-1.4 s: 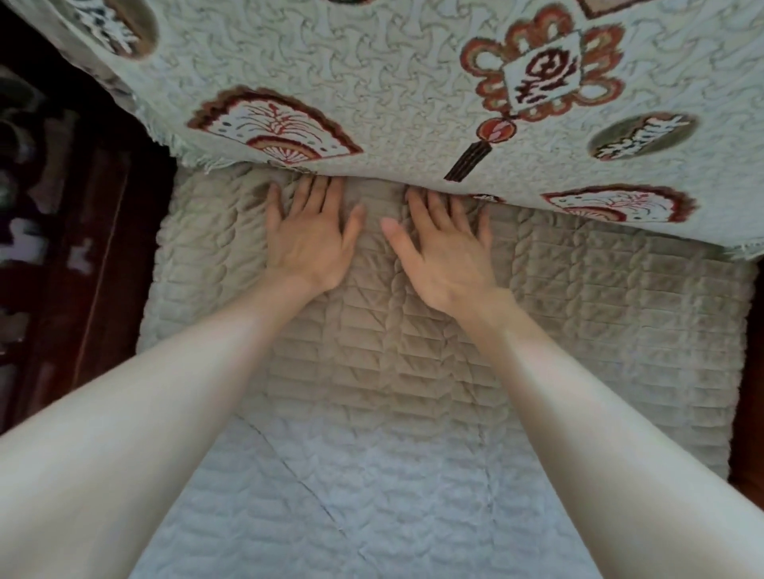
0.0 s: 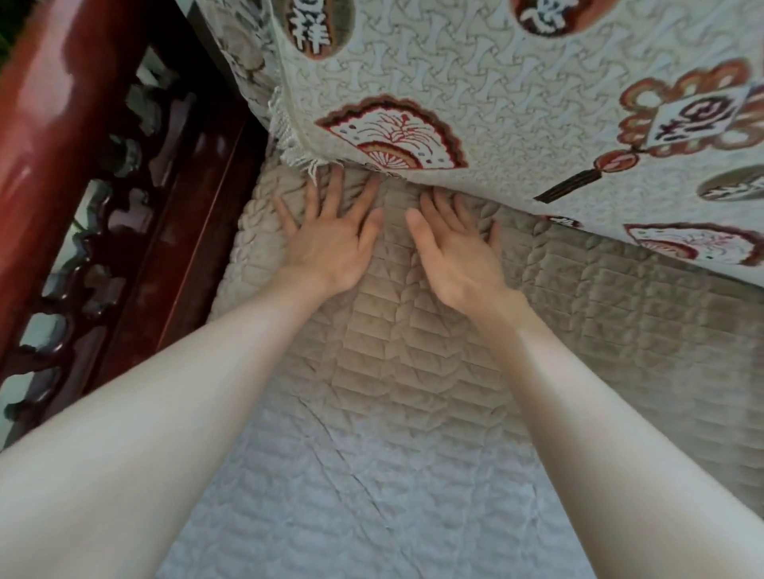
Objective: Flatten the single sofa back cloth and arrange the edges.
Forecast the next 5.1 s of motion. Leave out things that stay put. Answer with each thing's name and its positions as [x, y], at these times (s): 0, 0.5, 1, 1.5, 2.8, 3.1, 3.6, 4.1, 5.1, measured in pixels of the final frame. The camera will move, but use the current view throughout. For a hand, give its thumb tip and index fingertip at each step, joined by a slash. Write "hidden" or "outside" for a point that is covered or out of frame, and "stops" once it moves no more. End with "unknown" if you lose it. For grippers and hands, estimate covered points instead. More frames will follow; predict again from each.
white fringed sofa cloth with red fan pattern: [525, 119] [525, 119] [525, 119] [525, 119] [525, 119] [525, 119] [525, 119] [525, 119] [616, 34]
left hand: [379, 207]/[373, 170] [402, 199]/[387, 173] [495, 241]/[478, 203] [610, 293]/[606, 249] [411, 520]/[398, 458] outside/[420, 545] outside outside [491, 192]/outside
right hand: [410, 212]/[422, 187] [555, 254]/[567, 225] [684, 292]/[693, 267] [736, 315]/[745, 286] [549, 545]/[592, 507] outside outside outside [634, 199]/outside

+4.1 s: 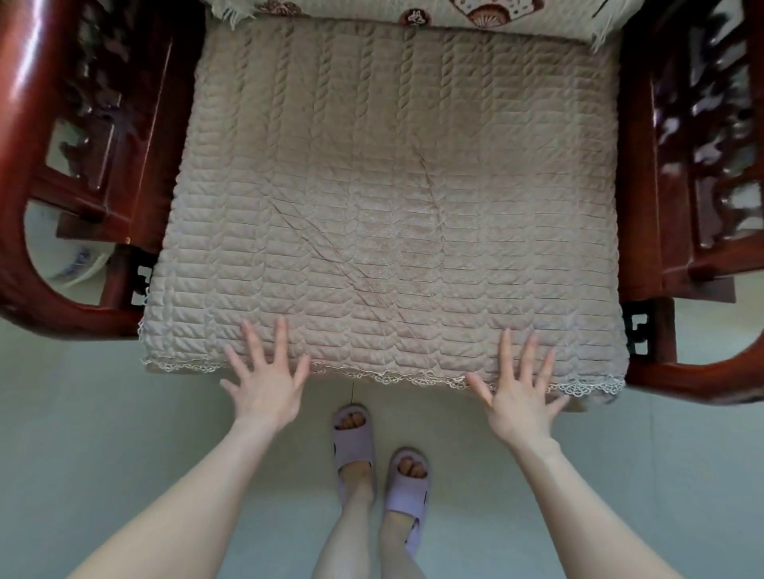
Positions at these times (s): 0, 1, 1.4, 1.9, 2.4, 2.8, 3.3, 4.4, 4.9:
white fringed sofa cloth with red fan pattern: [424, 14] outside outside outside outside outside outside outside outside
left hand: [310, 352]/[284, 315] outside outside outside outside outside outside outside outside
right hand: [465, 370]/[502, 327] outside outside outside outside outside outside outside outside

